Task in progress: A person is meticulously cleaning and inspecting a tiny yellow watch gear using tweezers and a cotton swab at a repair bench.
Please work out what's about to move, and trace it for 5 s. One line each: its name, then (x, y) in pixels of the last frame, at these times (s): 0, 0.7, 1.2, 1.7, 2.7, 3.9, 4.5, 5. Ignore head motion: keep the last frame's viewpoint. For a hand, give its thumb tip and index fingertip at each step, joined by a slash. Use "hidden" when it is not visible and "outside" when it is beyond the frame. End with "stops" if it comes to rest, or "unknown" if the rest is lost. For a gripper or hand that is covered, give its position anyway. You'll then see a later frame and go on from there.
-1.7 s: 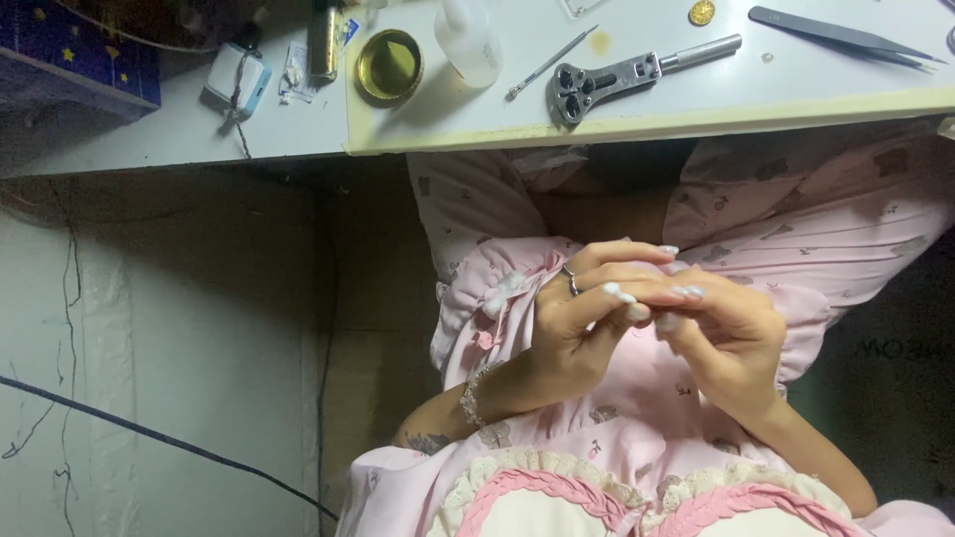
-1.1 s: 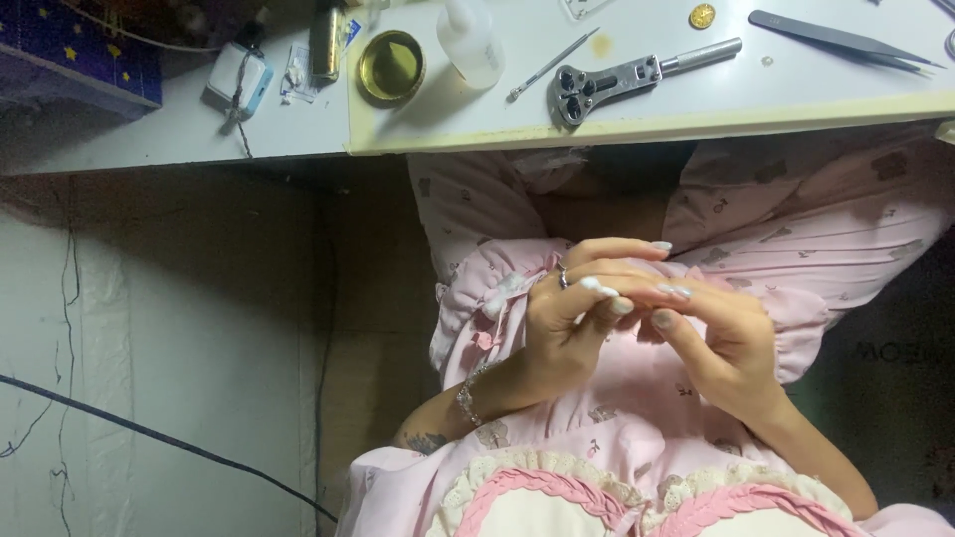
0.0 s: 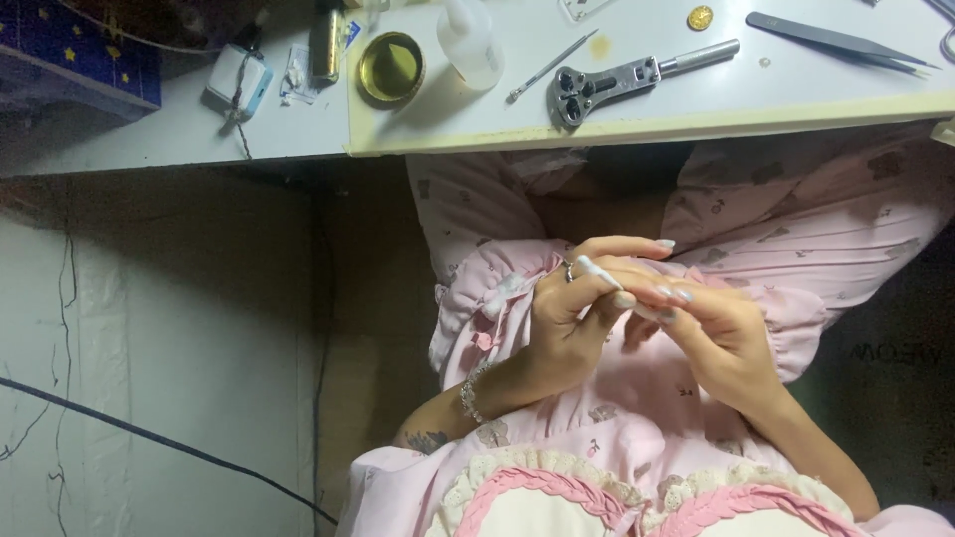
white-tipped cotton swab: (610, 280) (605, 265) (603, 265) (628, 291) (634, 300) (636, 297) (628, 301) (634, 306)
left hand: (628, 301)/(666, 300) (633, 287)/(663, 295) (635, 289)/(664, 298) (657, 320)/(672, 260) (592, 290)/(592, 287) (544, 286)/(571, 272) (587, 289)/(592, 286) (588, 294)/(595, 299)
right hand: (653, 315)/(633, 315) (633, 307)/(644, 312) (632, 311)/(644, 314) (676, 292)/(655, 298) (671, 306)/(677, 305) (677, 309)/(680, 304) (674, 311)/(668, 314) (672, 321)/(682, 298)

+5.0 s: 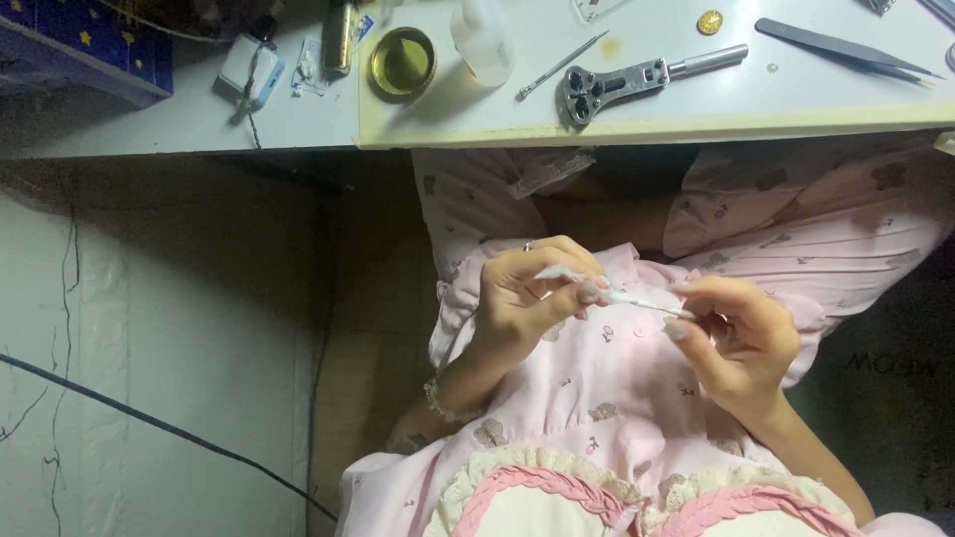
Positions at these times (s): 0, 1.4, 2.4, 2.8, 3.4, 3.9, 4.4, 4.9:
white-tipped cotton swab: (639, 303) (626, 298) (623, 299) (621, 298) (618, 290) (611, 277) (626, 277) (623, 279)
left hand: (594, 288)/(601, 293) (583, 289)/(586, 283) (582, 288)/(591, 286) (575, 279)/(585, 280) (577, 270)/(584, 269) (572, 258)/(583, 259) (616, 280)/(617, 263) (599, 264)/(603, 264)
right hand: (675, 320)/(686, 298) (668, 311)/(672, 307) (675, 292)/(661, 327) (649, 310)/(655, 304) (656, 292)/(642, 312) (649, 295)/(656, 287) (650, 286)/(655, 285) (641, 291)/(650, 280)

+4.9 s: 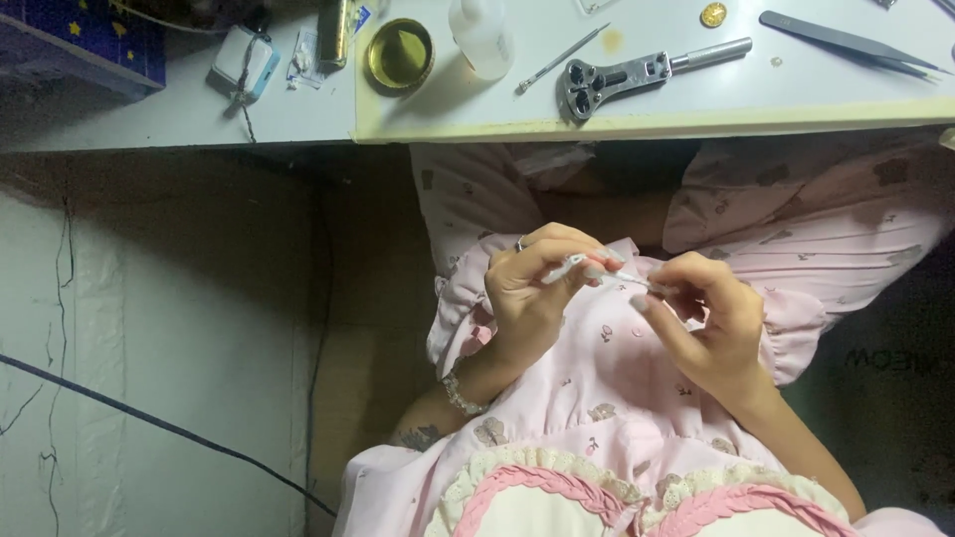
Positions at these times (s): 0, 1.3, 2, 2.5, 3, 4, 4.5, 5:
white-tipped cotton swab: (625, 277) (639, 282) (644, 291) (631, 280) (629, 292) stops
left hand: (602, 264)/(606, 264) (637, 282)/(637, 278) (523, 261)/(520, 279) (565, 252)/(581, 290) (630, 307)/(627, 285) (563, 282)/(564, 277) (555, 285)/(560, 277) (525, 295)/(542, 233)
right hand: (643, 289)/(653, 278) (635, 280)/(638, 270) (637, 291)/(637, 291) (647, 294)/(655, 254) (647, 306)/(664, 281) (669, 292)/(675, 293) (677, 292)/(684, 292) (690, 297)/(684, 306)

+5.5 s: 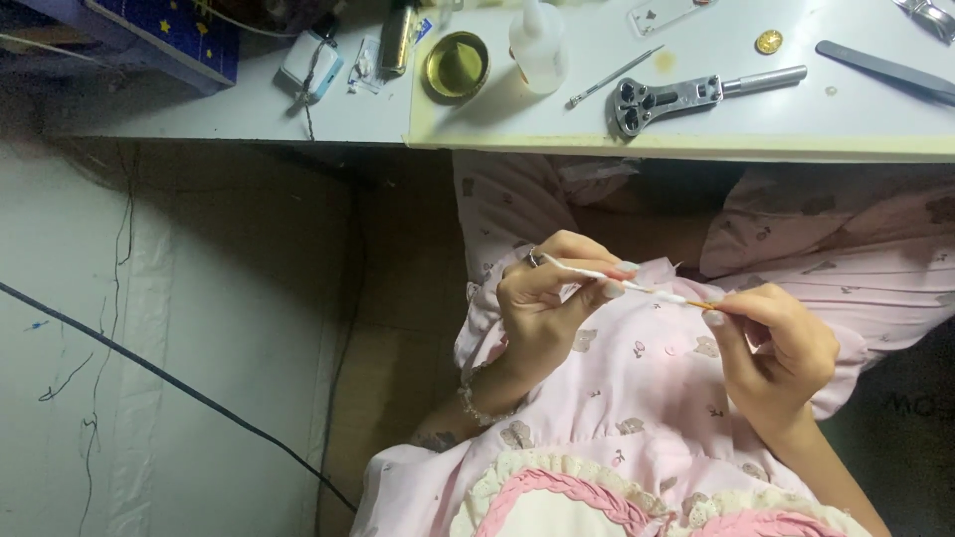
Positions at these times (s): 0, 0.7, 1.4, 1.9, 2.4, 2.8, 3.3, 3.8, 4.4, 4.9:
left hand: (621, 284)/(624, 279) (658, 293)/(654, 289) (683, 303)/(685, 294) (632, 286)/(632, 284) (661, 284)/(647, 281) (645, 280)/(647, 272) (631, 283)/(630, 274) (660, 308)/(661, 283) (652, 296)/(656, 286) (650, 292)/(649, 285)
right hand: (714, 306)/(719, 309) (707, 309)/(708, 305) (707, 311)/(696, 318) (706, 309)/(693, 320) (663, 299)/(677, 281) (676, 297)/(692, 288) (697, 292)/(685, 294) (696, 295)/(687, 297) (691, 302)/(683, 305) (688, 301)/(680, 305)

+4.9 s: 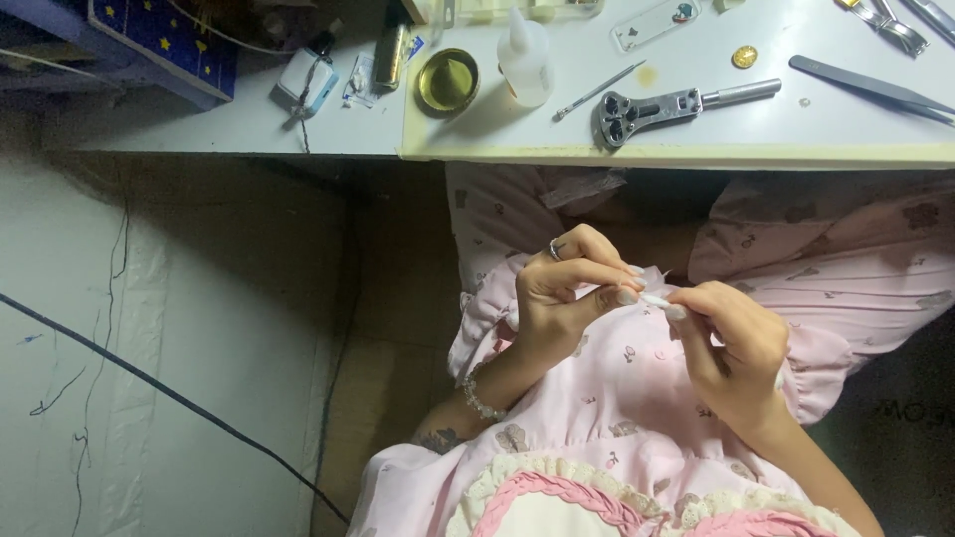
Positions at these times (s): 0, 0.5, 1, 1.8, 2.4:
left hand: (636, 292)/(636, 286) (632, 294)/(635, 286) (620, 288)/(627, 277) (635, 300)/(628, 286) (637, 323)/(622, 280)

